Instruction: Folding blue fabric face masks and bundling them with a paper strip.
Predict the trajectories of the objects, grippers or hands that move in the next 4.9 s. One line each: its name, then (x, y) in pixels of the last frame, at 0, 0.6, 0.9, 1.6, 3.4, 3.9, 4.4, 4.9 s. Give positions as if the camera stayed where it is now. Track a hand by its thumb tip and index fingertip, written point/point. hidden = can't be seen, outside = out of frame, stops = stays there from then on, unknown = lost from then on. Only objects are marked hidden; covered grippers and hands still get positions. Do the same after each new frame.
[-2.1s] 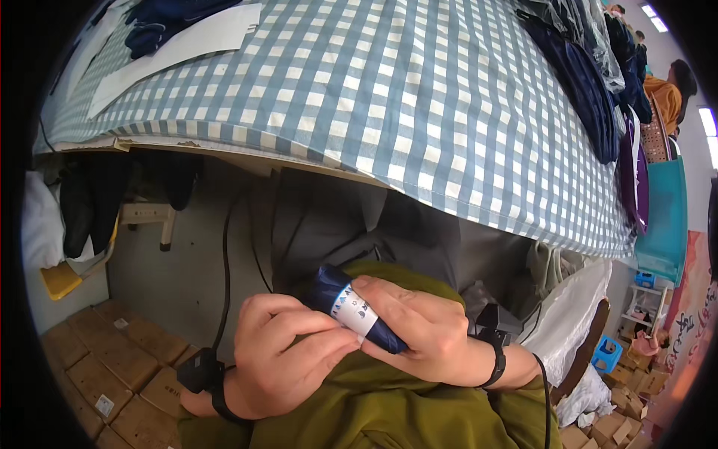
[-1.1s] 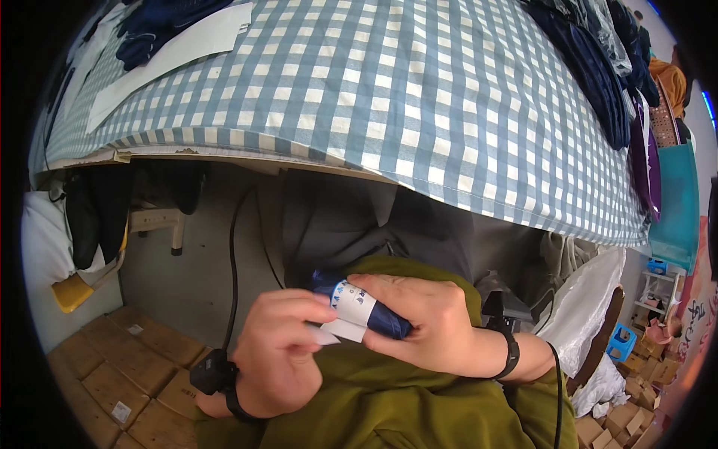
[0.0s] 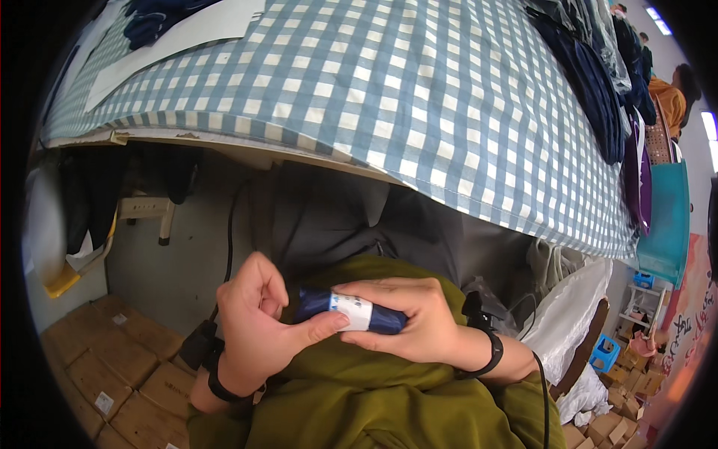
rolled navy bundle with white paper band: (351, 312) (359, 302) (404, 307) (595, 275) (664, 262) (670, 260) (691, 275) (698, 281)
left hand: (333, 309)/(291, 292) (378, 330)/(330, 291) (439, 331)/(402, 295) (670, 128)/(640, 138) (499, 300)/(507, 298) (425, 304)/(429, 301) (331, 280)/(336, 275) (336, 275)/(340, 269)
right hand: (344, 337)/(335, 289) (354, 338)/(348, 279) (406, 344)/(435, 274) (618, 325)/(607, 239) (675, 287)/(670, 243) (681, 273)/(679, 243) (695, 287)/(698, 264) (702, 274)/(699, 268)

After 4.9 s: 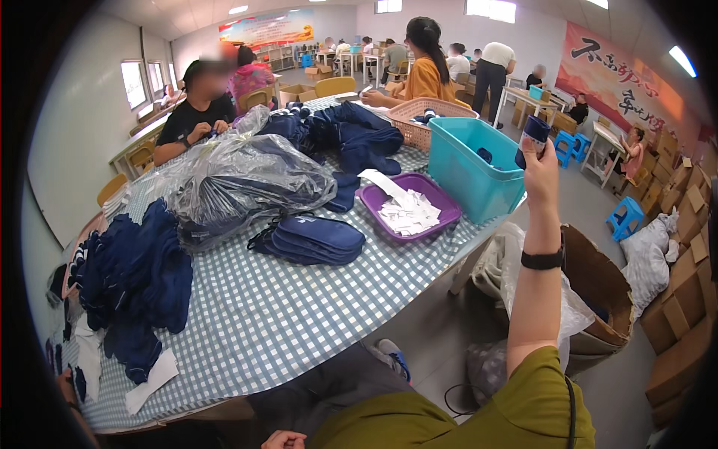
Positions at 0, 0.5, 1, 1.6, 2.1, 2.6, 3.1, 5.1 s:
rolled navy bundle with white paper band: (533, 140) (477, 151) hidden hidden hidden hidden hidden hidden
navy socks with grip dots: hidden hidden hidden hidden hidden hidden (116, 229) (256, 338)
left hand: (299, 440)/(300, 437) (291, 435)/(293, 432) (176, 411)/(190, 417) (94, 363)/(101, 365) (101, 252)/(103, 254) (140, 267)/(134, 258) (102, 236)/(98, 237) (273, 384)/(271, 378)
right hand: (524, 135)/(524, 134) (487, 140)/(495, 120) (281, 298)/(268, 284) (267, 364)/(249, 350) (286, 361)/(269, 348) (285, 366)/(271, 351) (284, 365)/(271, 349) (230, 273)/(227, 299)

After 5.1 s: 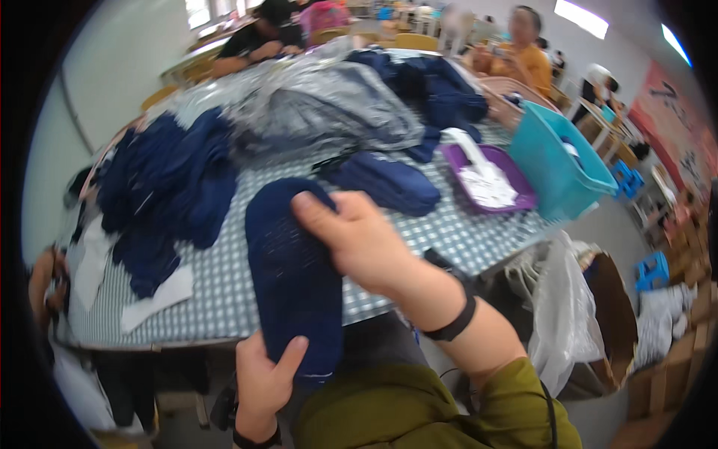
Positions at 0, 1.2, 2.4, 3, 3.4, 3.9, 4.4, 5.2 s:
navy socks with grip dots: (295, 278) (275, 268) (277, 272) (280, 277) (264, 278) (268, 258) (276, 257) (276, 258)
left hand: (302, 336)/(298, 327) (291, 320)/(289, 307) (300, 340)/(295, 329) (291, 346)/(281, 341) (183, 338)/(183, 337) (215, 203)/(215, 216) (255, 219)/(249, 212) (263, 213)/(254, 217)
right hand: (294, 193)/(277, 226) (314, 341)/(310, 328) (320, 339)/(307, 322) (312, 338)/(317, 333) (328, 339)/(316, 324) (265, 331)/(275, 316) (258, 336)/(267, 325) (258, 337)/(271, 332)

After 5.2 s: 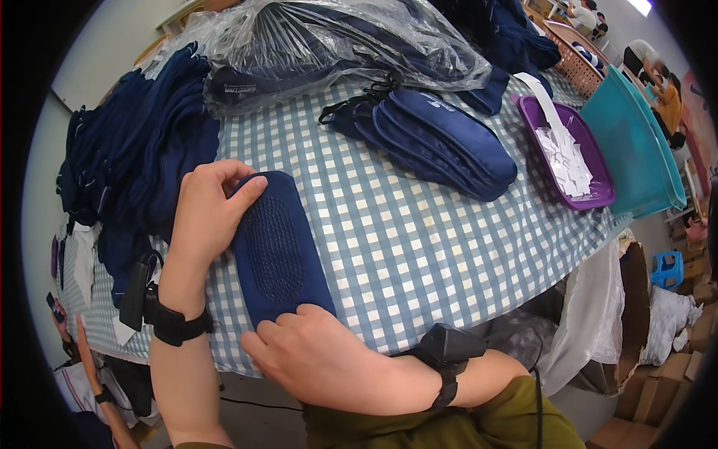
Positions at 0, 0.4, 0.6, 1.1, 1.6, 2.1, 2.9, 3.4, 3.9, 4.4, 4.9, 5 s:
navy socks with grip dots: (280, 253) (279, 252) (280, 252) (276, 249) (278, 253) (280, 253) (274, 240) (283, 291) (277, 298) (276, 301) (308, 281) (313, 277)
left hand: (262, 180)/(250, 184) (264, 180)/(248, 176) (262, 189)/(243, 179) (256, 160)/(243, 160) (257, 152)/(251, 151) (260, 154)/(254, 152) (253, 156)/(247, 151) (236, 276)/(228, 261) (259, 348)/(262, 342) (276, 359)/(273, 349) (290, 281)/(292, 248) (301, 275)/(305, 241)
right hand: (263, 355)/(279, 353) (261, 356)/(276, 347) (262, 357)/(277, 348) (307, 353)/(302, 344) (325, 323)/(318, 316) (312, 341)/(308, 338) (265, 345)/(270, 340) (374, 308)/(374, 308) (369, 313)/(359, 311) (357, 331)/(343, 319) (324, 347)/(325, 341) (325, 346)/(331, 345)

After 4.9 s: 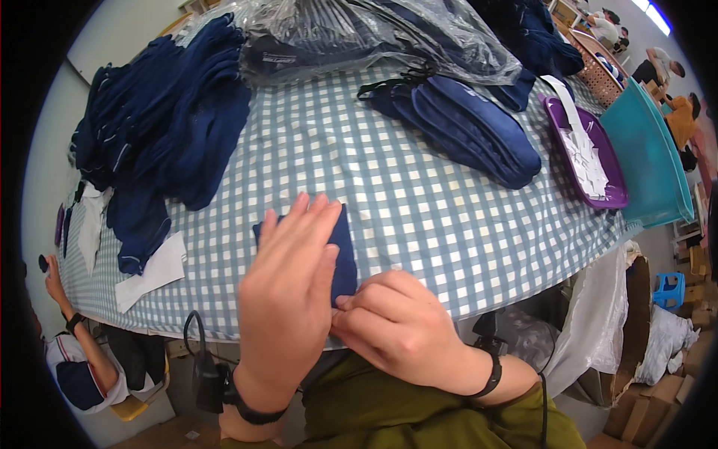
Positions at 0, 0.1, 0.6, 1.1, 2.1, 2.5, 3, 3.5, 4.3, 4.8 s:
navy socks with grip dots: (339, 247) (340, 246) (334, 242) (310, 280) (301, 278) (308, 265) (306, 262) (257, 277) (243, 265) (242, 267)
left hand: (319, 246)/(323, 213) (328, 244)/(333, 210) (332, 271)/(318, 196) (220, 234)/(233, 210) (257, 204)/(258, 188) (290, 231)/(273, 215) (270, 194)/(276, 207) (235, 234)/(227, 221) (239, 314)/(232, 285) (215, 286)/(219, 262)
right hand: (343, 323)/(346, 315) (345, 322)/(351, 320) (357, 332)/(361, 327) (363, 310)/(362, 304) (351, 317)/(337, 307) (329, 319)/(336, 318) (354, 326)/(327, 306) (313, 342)/(277, 330) (337, 309)/(315, 305) (313, 330)/(284, 312)

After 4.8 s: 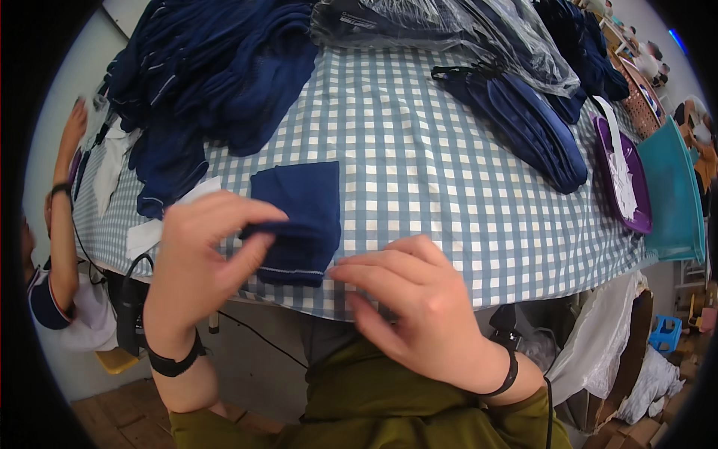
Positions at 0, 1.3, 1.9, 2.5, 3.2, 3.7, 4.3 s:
navy socks with grip dots: (296, 220) (311, 203) (303, 225) (266, 303) stops
navy eye mask with black straps: hidden (556, 134) (528, 115) (537, 123) (621, 111) (589, 156) (498, 283)
left hand: (258, 237)/(271, 210) (328, 220)/(326, 155) (342, 220)/(328, 154) (200, 182)/(204, 136) (264, 292)/(255, 253) (337, 313)/(303, 226) (384, 236)/(377, 230)
right hand: (362, 300)/(339, 275) (547, 245)/(540, 228) (533, 109)/(544, 105) (544, 118)/(550, 117) (667, 102)/(658, 108) (645, 121)/(630, 133) (653, 227)/(595, 216)

